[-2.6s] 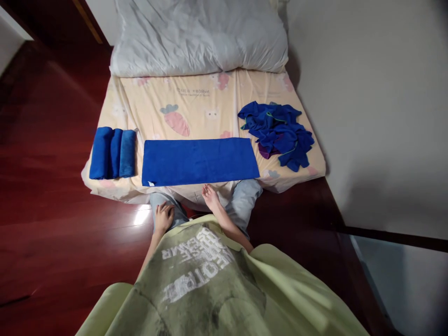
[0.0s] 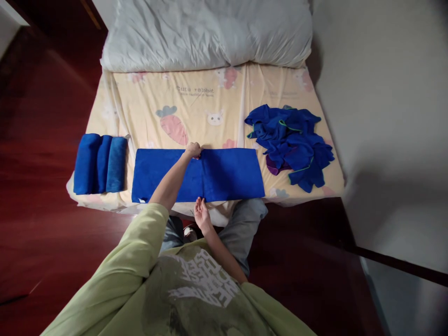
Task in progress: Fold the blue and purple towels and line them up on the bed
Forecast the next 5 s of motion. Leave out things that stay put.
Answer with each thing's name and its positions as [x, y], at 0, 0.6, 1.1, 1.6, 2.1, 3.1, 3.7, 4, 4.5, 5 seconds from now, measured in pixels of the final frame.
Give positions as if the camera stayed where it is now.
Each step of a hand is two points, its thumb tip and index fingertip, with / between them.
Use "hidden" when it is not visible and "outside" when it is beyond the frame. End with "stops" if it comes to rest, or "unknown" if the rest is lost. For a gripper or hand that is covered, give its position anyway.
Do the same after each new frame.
blue towel: [199, 175] [200, 175] [199, 177] [194, 153] [171, 173] [172, 125] [192, 168] [193, 168] [192, 179] [192, 176]
left hand: [203, 149]/[201, 155] [201, 147]/[201, 151] [192, 110]/[187, 124] [88, 60]/[108, 84] [20, 96]/[49, 113] [87, 82]/[94, 89] [169, 193]/[168, 193] [168, 191]/[166, 194] [164, 206]/[162, 206] [163, 166]/[167, 165]
right hand: [202, 200]/[202, 199] [204, 201]/[203, 201] [239, 196]/[239, 201] [294, 132]/[282, 134] [297, 138]/[288, 143] [255, 90]/[255, 109] [218, 191]/[220, 192] [221, 191]/[221, 193] [221, 201]/[223, 201] [222, 170]/[220, 168]

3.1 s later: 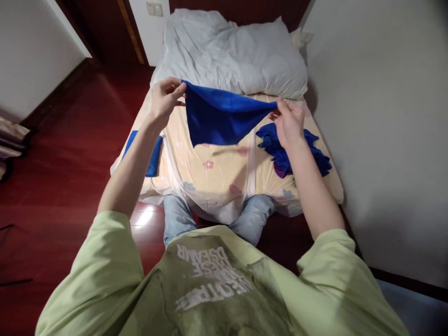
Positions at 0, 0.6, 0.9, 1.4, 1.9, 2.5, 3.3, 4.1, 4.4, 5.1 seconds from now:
blue towel: [223, 115] [214, 162] [215, 162] [214, 170] [214, 169] [212, 173] [212, 173] [213, 165] [213, 160] [212, 159]
left hand: [186, 86]/[184, 91] [193, 181]/[192, 181] [193, 179]/[190, 182] [190, 188]/[187, 191] [192, 158]/[194, 159] [195, 148]/[197, 150] [193, 146]/[195, 148] [194, 139]/[194, 139] [197, 133]/[195, 136] [206, 142]/[202, 136]
right hand: [278, 97]/[276, 109] [235, 182]/[236, 185] [237, 183]/[237, 186] [237, 192]/[238, 194] [239, 166]/[237, 165] [231, 155]/[227, 154] [231, 150]/[229, 150] [230, 140]/[232, 145] [229, 137]/[229, 140] [223, 144]/[225, 139]

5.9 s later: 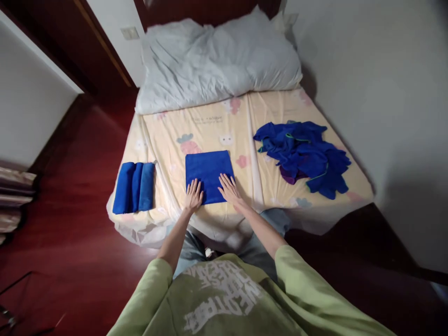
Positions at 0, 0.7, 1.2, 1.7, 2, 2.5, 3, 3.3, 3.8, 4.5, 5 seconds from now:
blue towel: [209, 175] [209, 175] [209, 175] [211, 186] stops
left hand: [202, 192]/[201, 181] [188, 209]/[194, 201] [184, 207]/[192, 200] [186, 216]/[194, 209] [185, 214]/[192, 207] [189, 207]/[191, 205] [187, 204]/[189, 203] stops
right hand: [219, 188]/[217, 177] [234, 203]/[227, 195] [232, 202]/[226, 195] [239, 213]/[230, 207] [240, 213]/[232, 207] [240, 207]/[235, 204] [239, 199]/[239, 203] [239, 197]/[238, 201] [238, 196]/[237, 199] stops

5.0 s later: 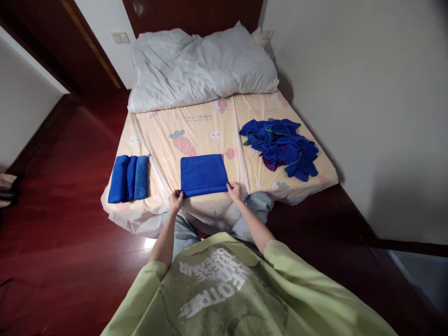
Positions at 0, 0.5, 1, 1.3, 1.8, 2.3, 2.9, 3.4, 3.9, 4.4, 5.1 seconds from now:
left hand: [182, 191]/[182, 192] [182, 191]/[180, 192] [182, 191]/[179, 193] [182, 192]/[184, 193] [183, 196]/[186, 191] [183, 198]/[187, 189] [181, 197]/[186, 189] [181, 203]/[186, 197] [181, 201]/[183, 196] [180, 196]/[181, 195] [181, 193]/[182, 194]
right hand: [227, 184]/[227, 185] [227, 185]/[226, 185] [228, 184]/[229, 185] [228, 187]/[224, 186] [230, 189]/[224, 186] [228, 192]/[224, 184] [232, 190]/[224, 183] [234, 198]/[226, 192] [232, 195]/[227, 191] [230, 189]/[229, 192] [230, 188]/[229, 190]

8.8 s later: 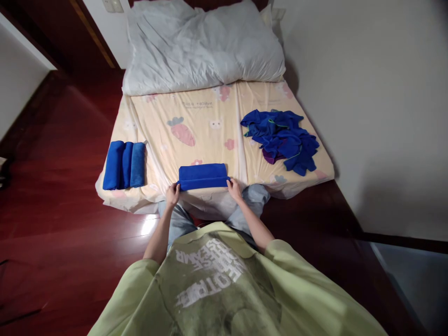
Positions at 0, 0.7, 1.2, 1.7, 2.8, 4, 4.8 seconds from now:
left hand: [179, 184]/[180, 185] [180, 183]/[179, 184] [181, 184]/[180, 183] [182, 192]/[185, 180] [178, 178]/[180, 183] [182, 184]/[183, 179] [181, 194]/[185, 186]

